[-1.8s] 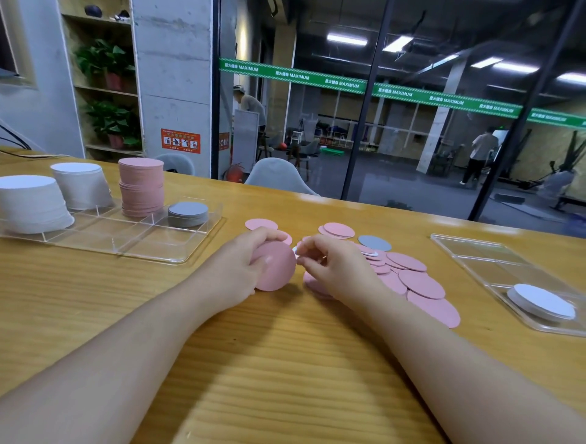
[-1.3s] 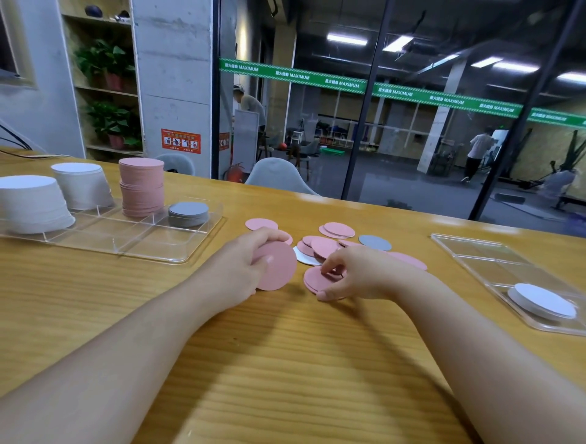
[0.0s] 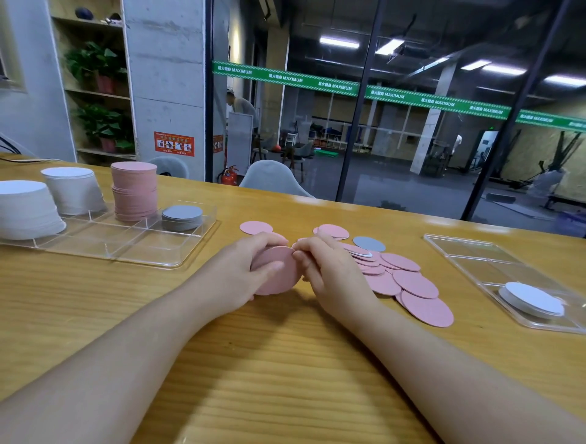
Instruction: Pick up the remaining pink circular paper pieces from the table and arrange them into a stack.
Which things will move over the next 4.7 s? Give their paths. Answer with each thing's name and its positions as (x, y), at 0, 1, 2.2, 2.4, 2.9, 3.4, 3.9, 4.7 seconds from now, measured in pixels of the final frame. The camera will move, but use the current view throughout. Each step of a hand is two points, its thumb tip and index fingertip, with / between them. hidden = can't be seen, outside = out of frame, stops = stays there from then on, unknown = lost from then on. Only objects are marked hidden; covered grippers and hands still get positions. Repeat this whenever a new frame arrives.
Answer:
stack of pink paper discs: (276, 270) (271, 272) (288, 280) (288, 279) (287, 279) (287, 279) (287, 278) (283, 273)
small bunch of pink paper discs: hidden hidden hidden (357, 267) (355, 267) (357, 262) (358, 258) (316, 268)
left hand: (283, 259)/(297, 243) (272, 260)/(296, 238) (293, 273)/(316, 249) (288, 269)/(314, 249) (288, 269)/(315, 249) (289, 268)/(315, 253) (288, 270)/(313, 253) (291, 255)/(308, 244)
right hand: (296, 251)/(291, 252) (334, 256)/(328, 262) (310, 277)/(306, 273) (346, 266)/(347, 257) (340, 269)/(363, 260) (350, 262)/(369, 274) (381, 261)/(369, 256) (328, 260)/(319, 254)

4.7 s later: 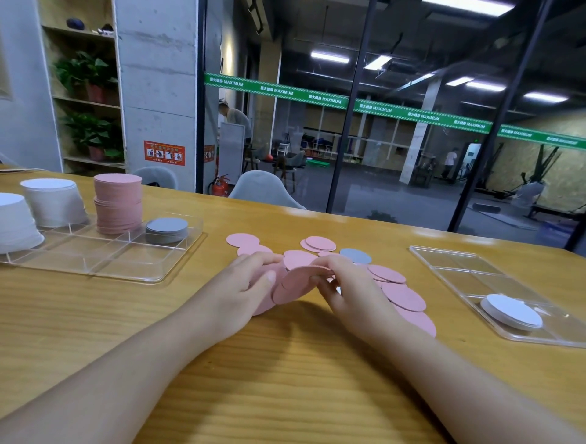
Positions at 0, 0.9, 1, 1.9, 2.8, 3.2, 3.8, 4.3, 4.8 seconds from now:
stack of pink paper discs: (266, 288) (239, 272) (239, 273) (240, 277) (239, 278) (256, 289) (258, 287) (253, 284) (233, 277)
small bunch of pink paper discs: (300, 282) (265, 280) (265, 280) (280, 289) (270, 282) (257, 289) (260, 287) (255, 284) hidden
pair of pink paper discs: (300, 259) (300, 259) (300, 259) hidden hidden hidden (300, 262) (310, 250) (252, 272)
left hand: (275, 270)/(291, 259) (226, 268)/(241, 241) (226, 269)/(241, 241) (224, 272)/(243, 241) (231, 261)/(243, 241) (253, 270)/(268, 248) (252, 269)/(269, 248) (245, 265)/(259, 242) (227, 255)/(235, 240)
right hand: (312, 274)/(303, 268) (268, 288)/(280, 258) (264, 283)/(274, 255) (265, 294)/(282, 266) (283, 264)/(280, 266) (271, 269)/(274, 272) (294, 271)/(315, 267) (322, 249)/(325, 251) (272, 250)/(269, 257)

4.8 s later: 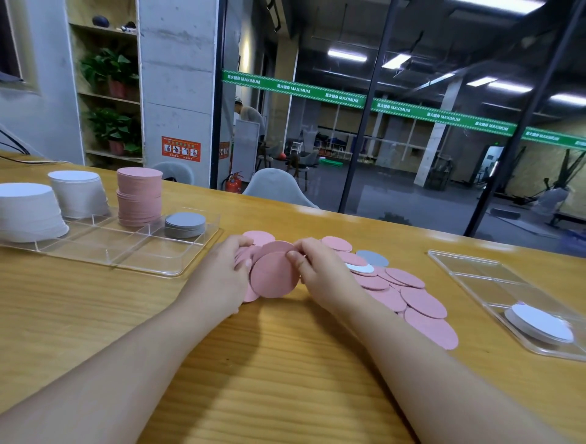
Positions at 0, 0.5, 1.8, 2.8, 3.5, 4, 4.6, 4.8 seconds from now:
stack of pink paper discs: (251, 275) (262, 275) (265, 276) (266, 279) (259, 276) (262, 273) (236, 259) (237, 258)
pink paper disc: hidden hidden hidden (323, 260) (294, 238) (270, 270) (239, 259) (239, 258)
left hand: (246, 252)/(254, 237) (259, 264)/(265, 239) (264, 257)/(270, 243) (263, 265)/(283, 249) (252, 260)/(272, 243) (263, 264)/(268, 241) (225, 258)/(234, 227) (227, 257)/(234, 228)
right hand: (291, 249)/(287, 256) (283, 255)/(280, 254) (285, 259)/(279, 259) (326, 265)/(336, 276) (317, 226)/(304, 224) (290, 252)/(283, 249) (256, 254)/(264, 231) (249, 254)/(257, 221)

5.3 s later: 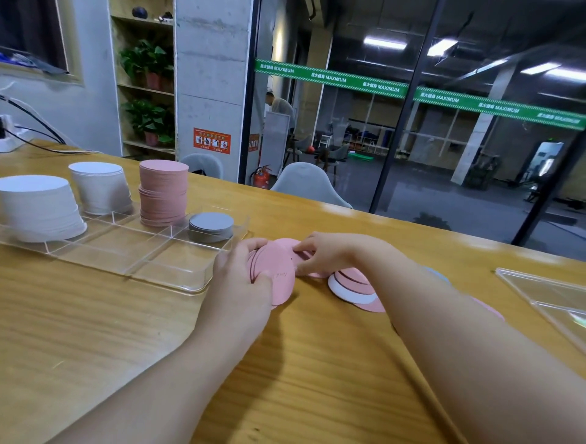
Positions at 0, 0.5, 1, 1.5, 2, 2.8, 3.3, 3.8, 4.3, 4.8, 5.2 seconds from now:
stack of pink paper discs: (272, 274) (273, 274) (275, 275) (275, 276) (273, 275) (317, 304) stops
pink paper disc: (288, 246) (288, 247) (297, 240) (317, 272) (316, 260) (343, 304) (325, 308) hidden hidden hidden hidden
pink paper disc: (314, 268) (318, 273) (318, 273) (321, 277) (322, 282) (360, 324) hidden hidden hidden hidden hidden
left hand: (261, 269)/(271, 238) (262, 269)/(272, 238) (265, 270)/(272, 240) (264, 271)/(271, 239) (261, 272)/(269, 238) (323, 292)/(343, 274) (310, 303)/(324, 249) (305, 300)/(319, 246) (308, 299)/(320, 246) (308, 300)/(321, 247) (306, 300)/(315, 245)
right hand: (288, 268)/(291, 247) (292, 242)/(282, 230) (282, 237)/(291, 216) (310, 282)/(309, 249) (313, 256)/(313, 233) (344, 297)/(341, 279) (330, 306)/(333, 259) (365, 291)/(362, 277) (359, 297)/(375, 277) (389, 286)/(379, 283) (397, 274)/(377, 262)

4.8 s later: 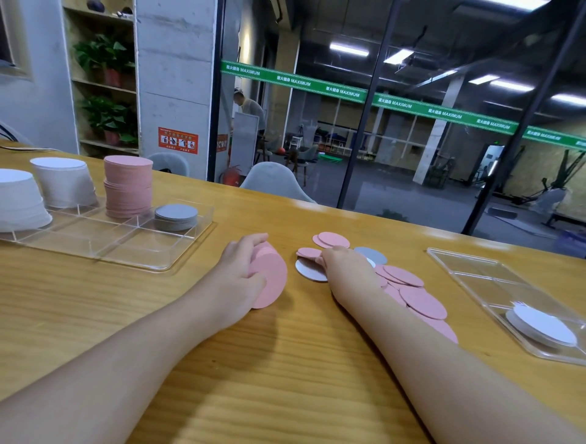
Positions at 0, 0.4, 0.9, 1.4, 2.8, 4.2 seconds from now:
stack of pink paper discs: (266, 276) (266, 275) (259, 273) (274, 273) (295, 264) (294, 265)
small bunch of pink paper discs: (312, 254) (310, 250) (292, 268) (284, 278) (299, 271) (298, 271)
pair of pink paper discs: (331, 241) (331, 241) (331, 241) (331, 241) (323, 237) (349, 235)
left hand: (259, 270)/(271, 227) (258, 270)/(265, 225) (264, 267)/(254, 224) (275, 276)/(277, 224) (287, 258)/(292, 216) (288, 259)/(291, 217)
right hand: (334, 262)/(327, 261) (335, 249)/(321, 240) (310, 253)/(302, 253) (300, 247)/(290, 242) (313, 236)/(331, 232) (334, 233)/(356, 218)

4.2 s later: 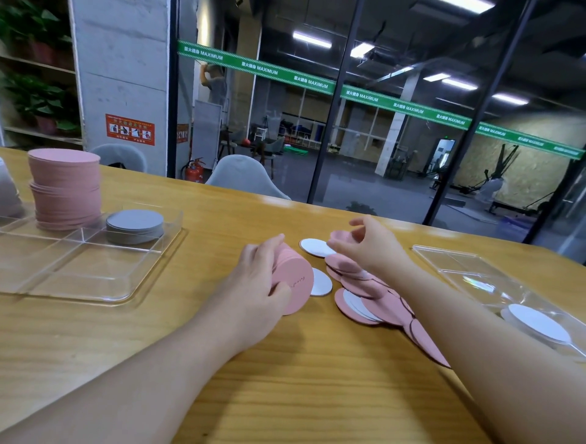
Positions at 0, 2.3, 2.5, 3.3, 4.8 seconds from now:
stack of pink paper discs: (290, 281) (322, 311) (326, 314) (337, 317) (307, 304)
pair of pink paper discs: (343, 239) (326, 320) hidden hidden hidden
small bunch of pink paper discs: hidden (440, 314) (434, 312) (416, 305) (402, 308)
left hand: (283, 275)/(283, 224) (322, 304)/(322, 244) (325, 307)/(332, 247) (336, 310)/(342, 251) (313, 292)/(300, 241)
right hand: (327, 237)/(348, 220) (338, 323)/(329, 274) (390, 288)/(383, 259) (384, 281)/(400, 264) (373, 288)/(374, 272)

